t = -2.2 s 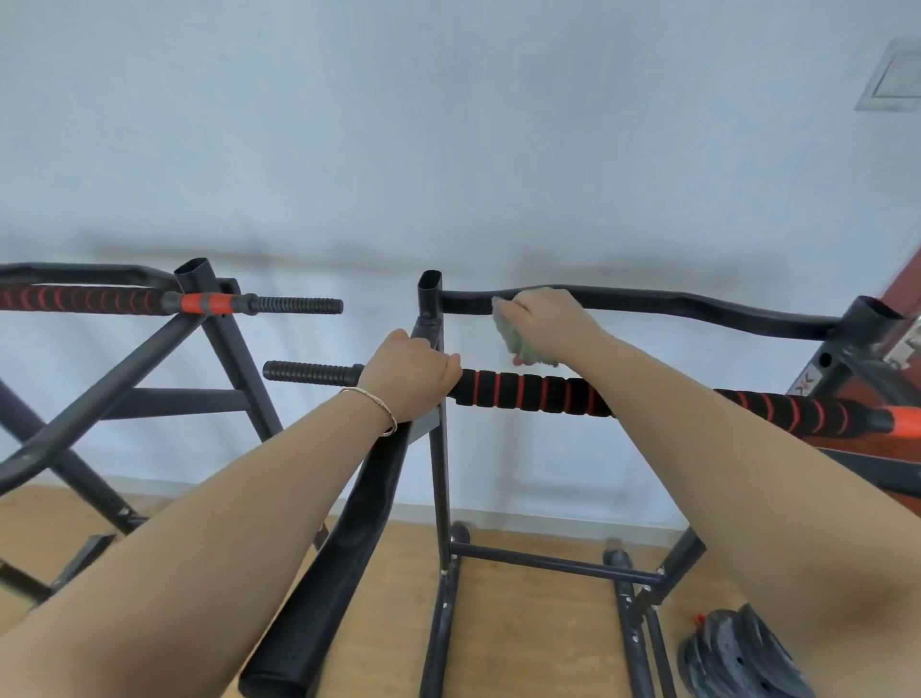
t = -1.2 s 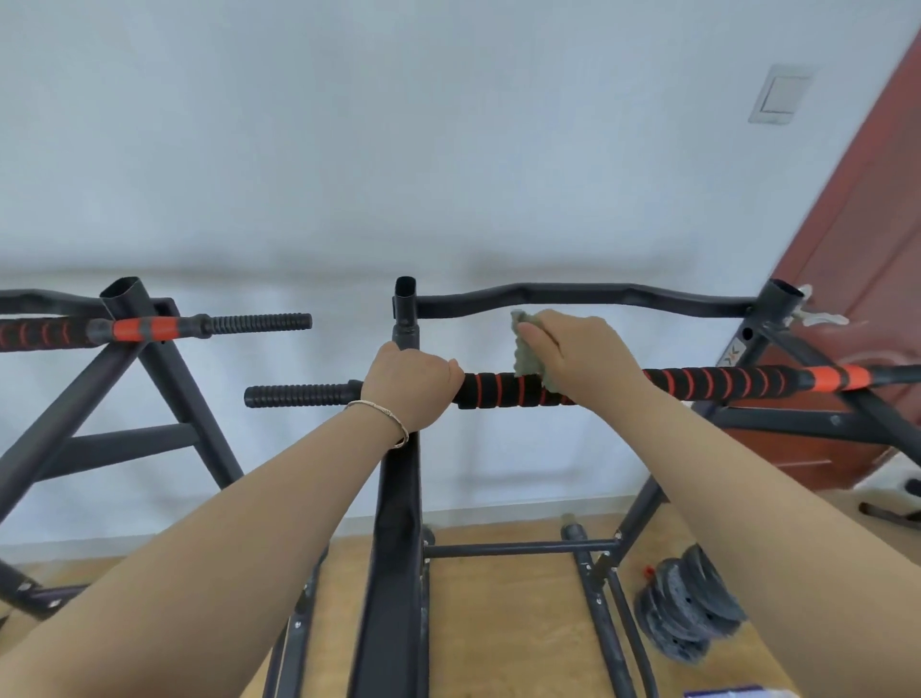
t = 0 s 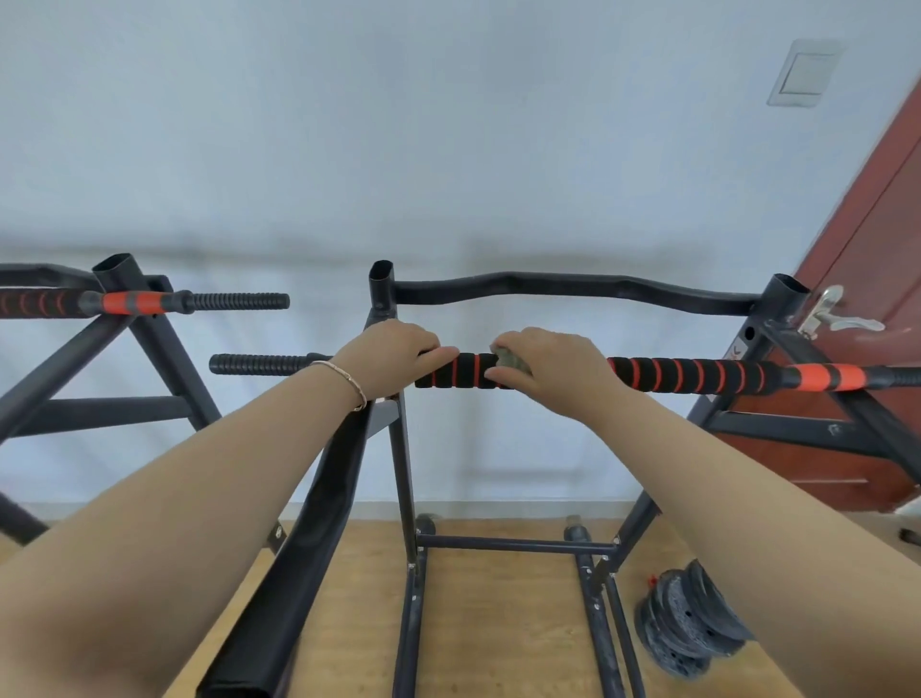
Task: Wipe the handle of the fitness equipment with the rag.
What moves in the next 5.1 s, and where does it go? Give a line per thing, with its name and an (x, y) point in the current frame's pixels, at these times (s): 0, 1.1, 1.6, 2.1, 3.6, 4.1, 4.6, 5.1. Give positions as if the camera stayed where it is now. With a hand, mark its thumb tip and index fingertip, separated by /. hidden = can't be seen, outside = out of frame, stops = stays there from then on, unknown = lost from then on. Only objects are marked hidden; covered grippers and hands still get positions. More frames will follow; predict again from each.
green rag: (511, 360) (498, 344) (486, 348) (552, 339) hidden hidden (562, 378) (547, 335)
black and red padded barbell bar: (576, 373) (569, 373) (560, 368) (577, 392) (577, 372) stops
left hand: (452, 348)/(419, 366) (410, 359)/(426, 352) (414, 363)/(429, 351) (414, 364)/(421, 363) (422, 350)/(426, 355) (556, 378)/(524, 355) (521, 384)/(483, 363) (516, 385)/(486, 356)
right hand: (491, 364)/(500, 351) (484, 319)/(499, 334) (487, 343)/(503, 359) (537, 293)/(549, 329) (612, 355)/(613, 359) (623, 320)/(616, 316) (544, 344)/(561, 365) (547, 309)/(555, 323)

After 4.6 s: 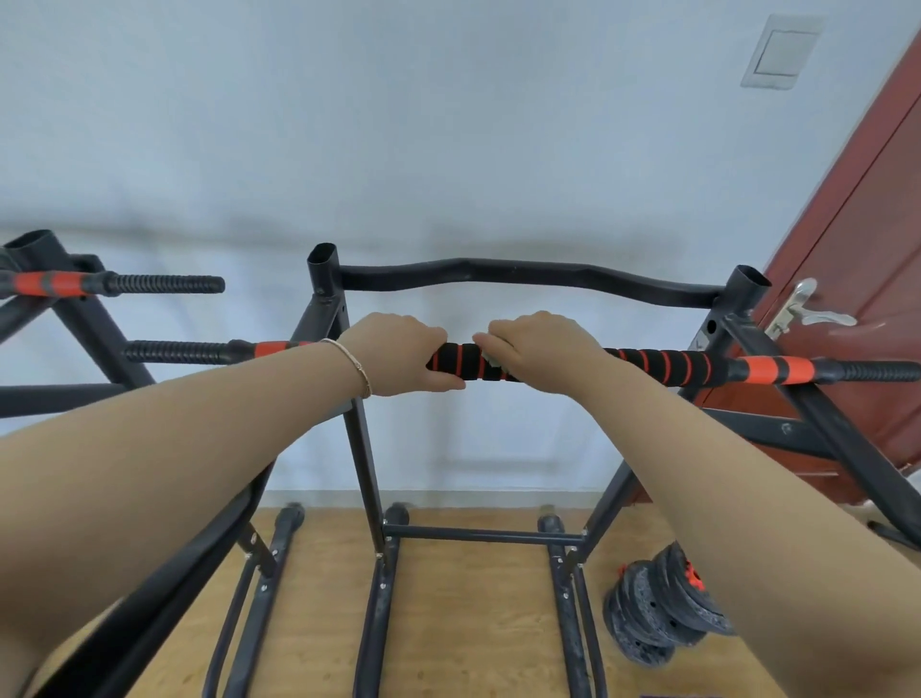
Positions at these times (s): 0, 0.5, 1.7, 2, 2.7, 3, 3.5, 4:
green rag: (504, 371) (492, 325) (435, 335) (423, 310) (389, 338) (345, 352) (372, 320) (364, 340)
black and red padded barbell bar: (530, 364) (526, 363) (511, 363) (513, 365) (514, 367) (503, 368) (503, 366) (519, 363)
left hand: (462, 377)/(424, 354) (455, 378)/(428, 346) (384, 377)/(357, 350) (379, 385)/(356, 344) (361, 382)/(325, 361) (324, 381)/(282, 355) (323, 371)/(289, 357) (322, 367)/(291, 358)
right hand: (486, 335)/(504, 357) (491, 298)/(501, 313) (428, 335)/(446, 334) (417, 293)/(432, 324) (382, 325)/(393, 328) (333, 358)/(349, 345) (360, 312)/(368, 306) (374, 343)/(360, 327)

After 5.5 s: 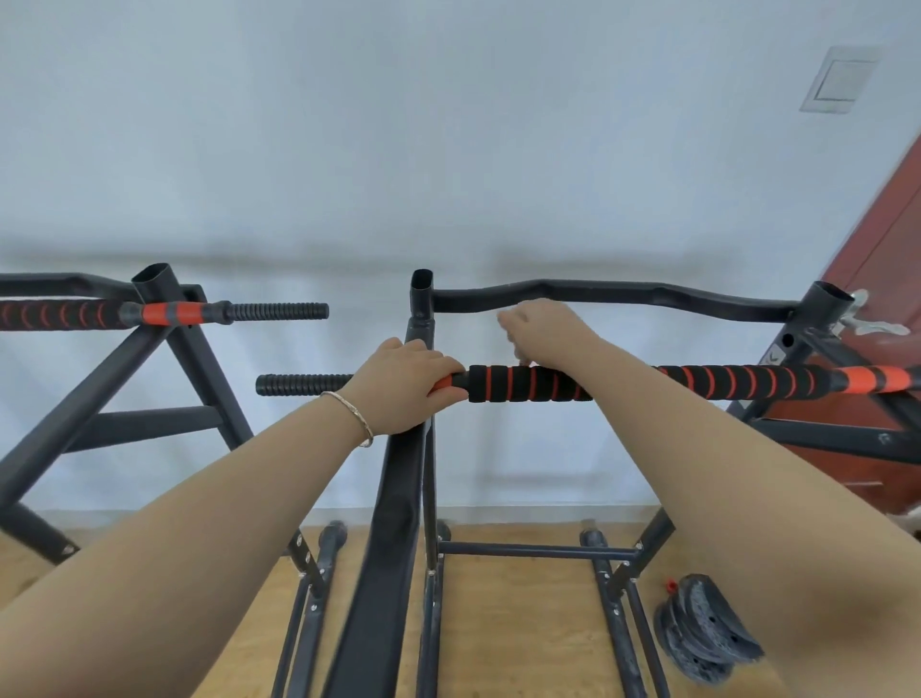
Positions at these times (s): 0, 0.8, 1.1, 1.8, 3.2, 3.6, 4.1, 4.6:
green rag: hidden (521, 365) (525, 381) (506, 403) (544, 409) (556, 391) (606, 413) (600, 393)
left hand: (465, 384)/(462, 375) (510, 363)/(495, 367) (465, 335)/(451, 310) (431, 379)/(430, 378) (423, 379)/(428, 371) (424, 381)/(426, 374) (423, 379)/(421, 382) (419, 384)/(420, 383)
right hand: (504, 322)/(511, 338) (555, 304)/(524, 310) (566, 310)/(569, 287) (479, 367)/(488, 366) (526, 341)/(542, 369) (571, 330)/(581, 348) (568, 395)/(587, 378) (607, 334)/(608, 362)

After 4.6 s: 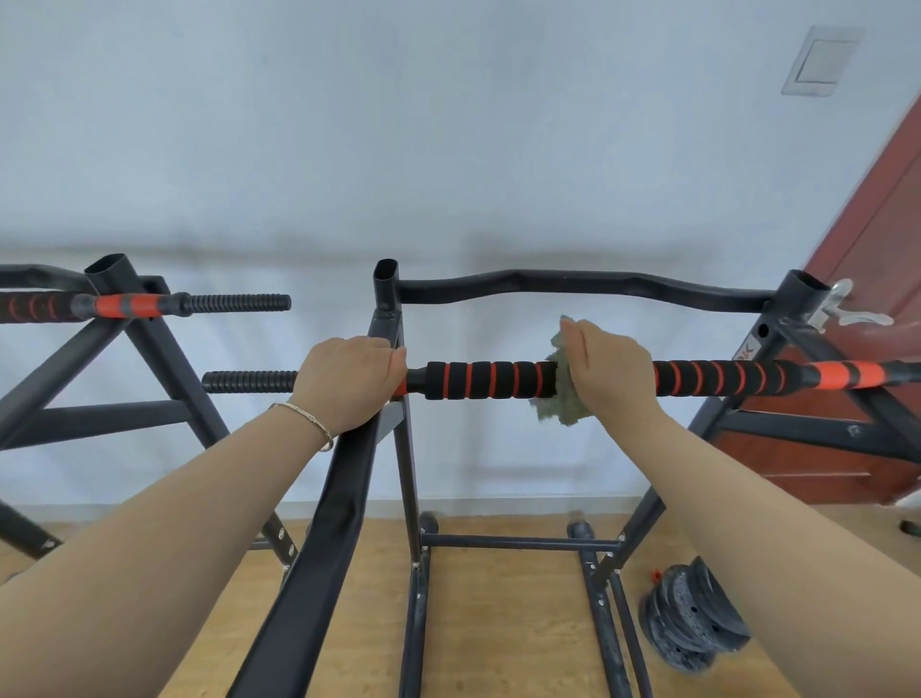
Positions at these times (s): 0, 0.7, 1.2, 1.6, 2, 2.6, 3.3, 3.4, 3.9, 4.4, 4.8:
green rag: (561, 386) (568, 392) (595, 345) (537, 394) (565, 393) (497, 367) (612, 323) (645, 321) (592, 379) (637, 381) (631, 386)
black and red padded barbell bar: (590, 379) (592, 379) (593, 376) (593, 376) (584, 370) (590, 369) (580, 372) (577, 374) (604, 387) (613, 385) (618, 382)
left hand: (378, 377)/(376, 376) (452, 384)/(455, 368) (488, 370)/(454, 367) (484, 363)/(456, 367) (485, 362)/(456, 364) (410, 365)/(432, 341) (418, 356)/(427, 355) (435, 360)/(444, 353) (526, 371)/(520, 372) (512, 375)/(520, 374) (536, 370)/(548, 367)
right hand: (567, 325)/(571, 353) (552, 370)/(586, 371) (610, 278)/(594, 316) (525, 370)/(559, 366) (546, 328)/(556, 354) (488, 356)/(528, 366) (666, 243)/(632, 269) (699, 239)/(664, 266) (593, 397)/(617, 383) (598, 359)/(615, 380) (629, 368)/(625, 391)

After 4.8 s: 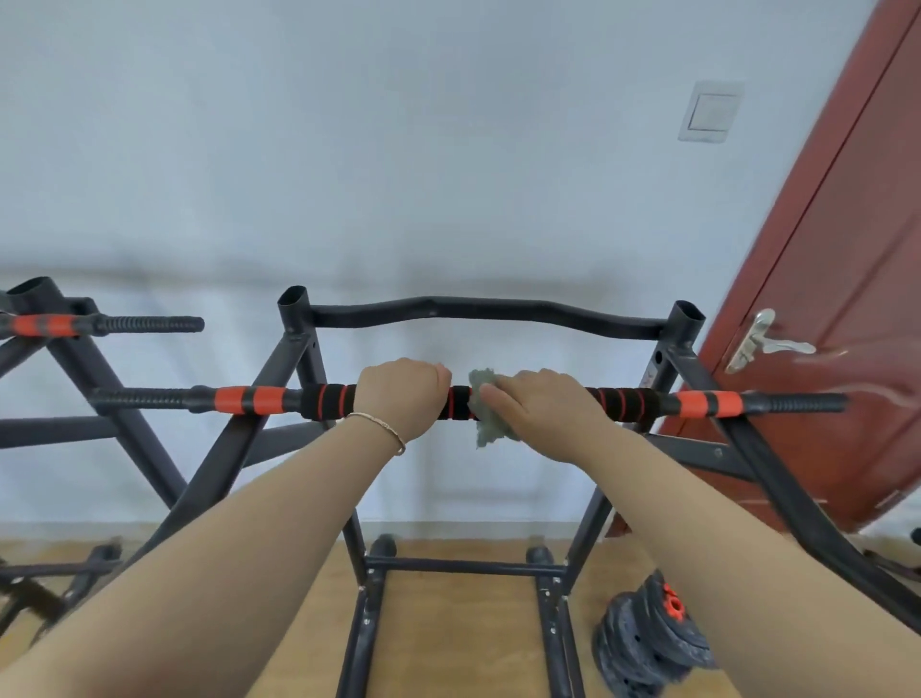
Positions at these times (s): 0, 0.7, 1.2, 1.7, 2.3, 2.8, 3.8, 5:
green rag: (489, 407) (522, 403) (554, 417) (564, 423) (545, 423) (467, 406) (438, 410) (411, 386)
black and red padded barbell bar: (479, 403) (490, 403) (479, 401) (479, 400) (481, 396) (482, 392) (465, 390) (479, 387)
left hand: (413, 391)/(424, 389) (413, 398)/(423, 395) (459, 399)/(465, 388) (452, 396)/(458, 401) (406, 394)/(415, 386) (371, 386)/(381, 379) (334, 381)/(343, 371) (288, 385)/(295, 381)
right hand: (482, 390)/(490, 412) (538, 347)/(540, 366) (520, 410)/(554, 398) (530, 360)/(551, 388) (509, 375)/(511, 383) (452, 391)/(462, 384) (405, 374)/(413, 370) (404, 341)/(414, 353)

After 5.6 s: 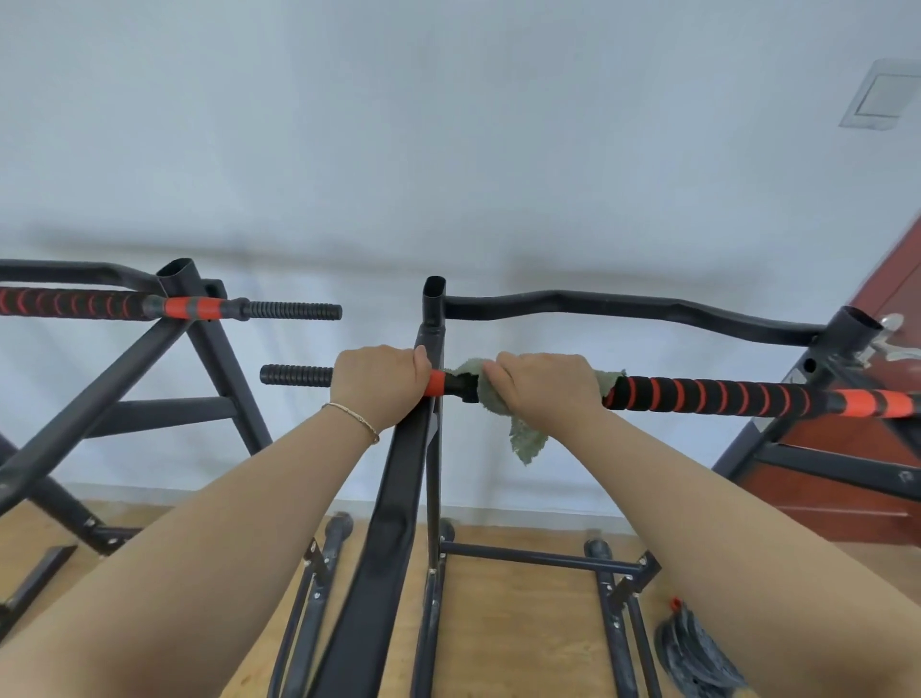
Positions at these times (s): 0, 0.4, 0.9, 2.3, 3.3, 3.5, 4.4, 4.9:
green rag: (515, 407) (495, 349) (493, 410) (485, 457) (361, 405) (281, 375) (272, 320) (268, 343)
black and red padded barbell bar: (627, 393) (631, 393) (651, 395) (637, 389) stops
left hand: (396, 373)/(402, 371) (375, 368)/(387, 363) (361, 378)/(375, 379) (463, 414)/(461, 423) (263, 356)/(276, 344) (199, 351)/(187, 366) (223, 350)/(221, 358) (222, 318)/(219, 308)
right hand: (493, 384)/(511, 377) (503, 348)/(502, 336) (480, 354)/(484, 378) (497, 442)/(461, 417) (397, 401)/(396, 390) (326, 352)/(347, 361) (292, 276)/(310, 252) (266, 322)/(284, 318)

